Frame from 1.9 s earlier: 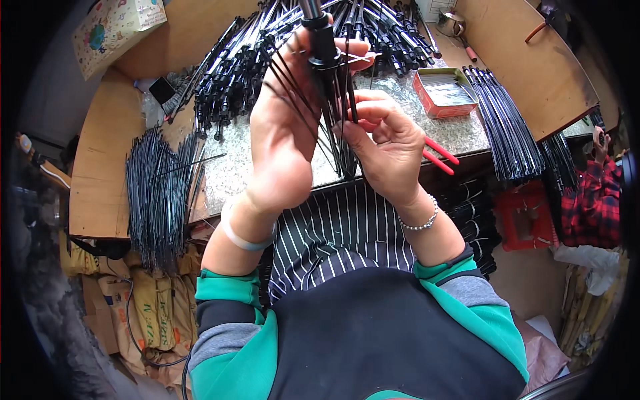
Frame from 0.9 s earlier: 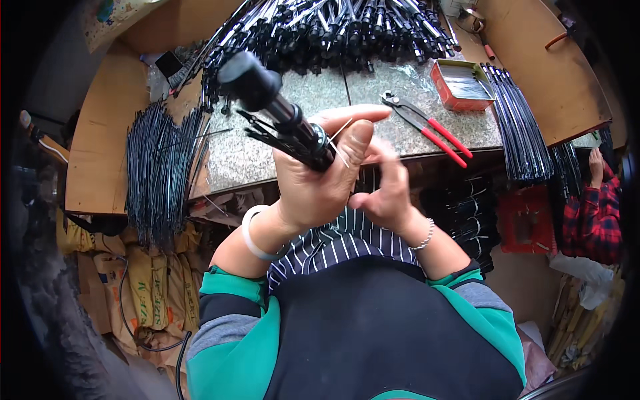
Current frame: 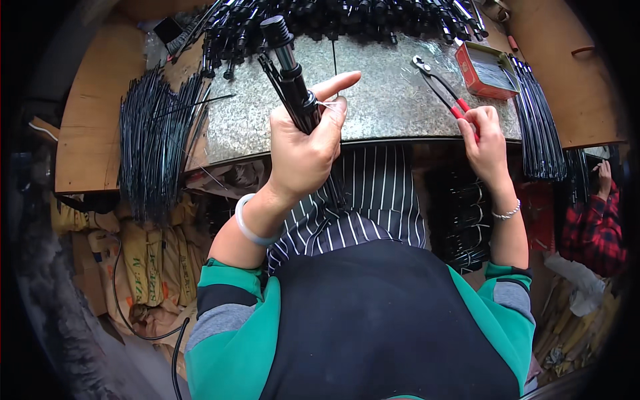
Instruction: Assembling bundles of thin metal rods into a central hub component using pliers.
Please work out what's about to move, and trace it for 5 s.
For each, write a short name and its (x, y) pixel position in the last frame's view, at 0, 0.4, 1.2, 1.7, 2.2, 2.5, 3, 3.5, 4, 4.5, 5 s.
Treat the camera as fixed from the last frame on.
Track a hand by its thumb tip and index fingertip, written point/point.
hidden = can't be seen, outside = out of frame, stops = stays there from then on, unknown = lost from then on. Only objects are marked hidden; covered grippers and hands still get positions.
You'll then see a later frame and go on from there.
black umbrella frame with shaft and hub: (305, 115) (311, 107) (315, 127) (319, 128) (325, 130) (340, 131) (323, 119) (466, 149) (545, 123) (515, 119) (520, 120)
red-handled pliers: (447, 95) (416, 111) (396, 166) (391, 172) (395, 157) (413, 160) (436, 97) (440, 101) stops
left hand: (342, 102)/(351, 78) (344, 92)/(349, 71) (353, 123)/(371, 96) (362, 126)/(370, 96) (360, 127)/(378, 101) (358, 127)/(383, 103) (358, 100)/(378, 67) (410, 281)/(442, 263) (370, 228)/(385, 215) (374, 223)/(388, 213) (371, 218)/(385, 207)
right hand: (459, 127)/(467, 118) (453, 145)/(449, 117) (430, 222)/(417, 189) (416, 222)/(408, 175) (424, 190)/(409, 153) (447, 182)/(449, 173) (446, 117)/(451, 96) (476, 146)/(456, 121) (555, 119)/(549, 108) (517, 133)/(524, 116) (511, 80)/(518, 88)

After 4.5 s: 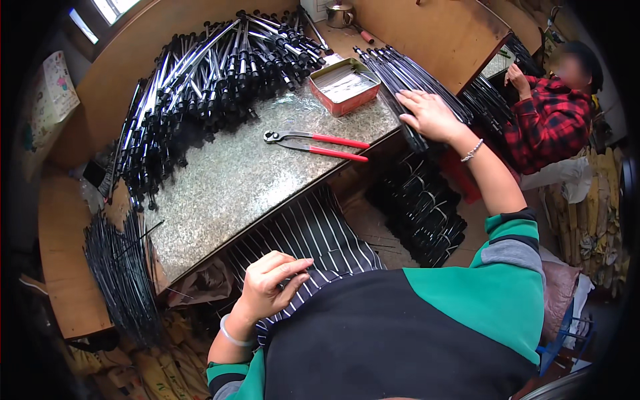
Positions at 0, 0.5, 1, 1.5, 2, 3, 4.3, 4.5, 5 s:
bundle of thin black ribs: hidden hidden hidden hidden (137, 251) (97, 214) (234, 231) (224, 250) (238, 221)
single thin black rib: (140, 239) (140, 239) (140, 239) (151, 241) (245, 173) (266, 118) (298, 113) (298, 108) (291, 108)
left hand: (303, 275)/(307, 262) (300, 272)/(303, 259) (162, 266)/(155, 271) (183, 284)/(191, 285) (152, 258)/(137, 248) (121, 218)/(127, 206) (258, 272)/(280, 278) (250, 303)/(267, 328) (259, 267)/(280, 283)
right hand: (404, 116)/(403, 95) (373, 75)/(384, 76) (380, 68)/(383, 63) (221, 262)/(212, 253) (256, 178)/(246, 191) (300, 144)/(282, 156) (309, 176)/(285, 181) stops

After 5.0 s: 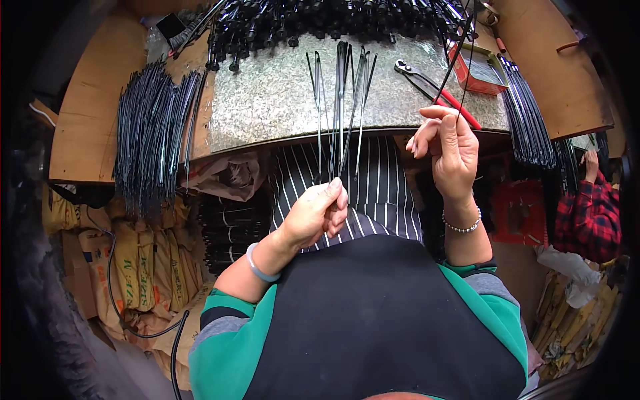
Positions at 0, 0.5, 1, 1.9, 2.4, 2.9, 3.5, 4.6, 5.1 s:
bundle of thin black ribs: (338, 120) (378, 107) (394, 56) (376, 52) (367, 49) (380, 46) (357, 26) (371, 16) (348, 24)
single thin black rib: hidden hidden hidden hidden hidden hidden hidden (194, 120) (224, 90)
left hand: (333, 178)/(345, 205) (392, 222)/(391, 228) (380, 34)/outside (362, 24)/outside (357, 13)/outside (360, 18)/outside (387, 24)/outside (195, 169)/(209, 180) (290, 143)/(306, 151)
right hand: (451, 117)/(422, 113) (409, 129)/(378, 119) (430, 147)/(391, 127) (437, 135)/(401, 116) (422, 108)/(387, 92) (425, 90)/(389, 76) (394, 16)/(363, 69) (445, 74)/(414, 52) (362, 95)/(345, 74)

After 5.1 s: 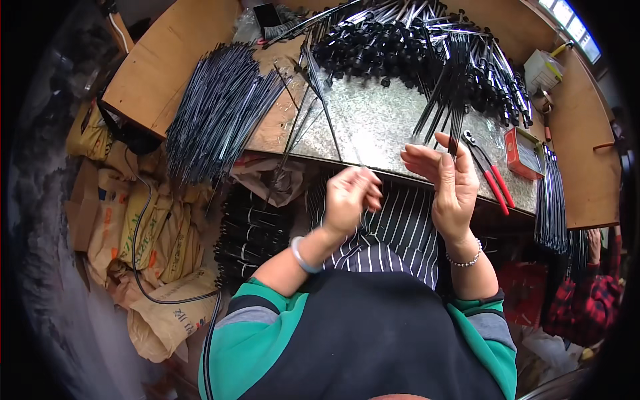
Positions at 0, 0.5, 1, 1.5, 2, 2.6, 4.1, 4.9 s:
bundle of thin black ribs: (455, 95) (467, 100) (473, 102) (484, 115) (479, 116) (446, 157) (453, 152) (451, 155)
single thin black rib: (318, 100) (290, 120) stops
single thin black rib: hidden hidden (331, 151) (406, 117) hidden hidden hidden hidden
left hand: (365, 171)/(376, 183) (240, 150)/(236, 164) (352, 242)/(359, 253) (435, 254)/(433, 259) (428, 57)/(441, 67) (452, 145)/(461, 140) (448, 167)/(481, 176) (454, 166)/(475, 174)
right hand: (447, 156)/(438, 133) (458, 155)/(447, 134) (465, 162)/(455, 139) (471, 174)/(463, 153) (510, 194)/(484, 178) (454, 209)/(453, 202) (523, 150)/(524, 145) (484, 178)/(483, 163)

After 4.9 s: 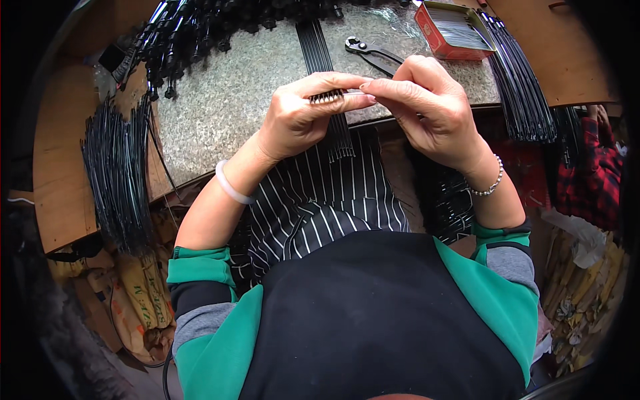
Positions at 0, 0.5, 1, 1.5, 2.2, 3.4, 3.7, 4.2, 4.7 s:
bundle of thin black ribs: (325, 90) (324, 91) (325, 93) (318, 63) (334, 120) (299, 190) (299, 191) (300, 199) (277, 221)
short silver wire: (352, 92) (339, 96) (325, 105) (357, 143) (385, 178) (252, 281) (250, 282) (248, 286) (227, 297)
short silver wire: hidden hidden hidden hidden hidden (367, 111) (366, 112) (355, 117) (372, 149)
left hand: (339, 100)/(371, 97) (340, 103)/(370, 102) (340, 116)/(364, 109) (345, 126)/(354, 108) (332, 199)/(373, 129) (306, 242)/(317, 194) (303, 241)/(316, 194) (300, 250)/(318, 205) (309, 277)/(331, 206)
right hand: (386, 98)/(368, 82) (383, 99)/(362, 86) (360, 112)/(333, 96) (348, 117)/(323, 100) (457, 32)/(457, 28) (392, 127)/(382, 114) (391, 127)/(381, 114) (382, 130)/(369, 115) (373, 200)/(360, 125)

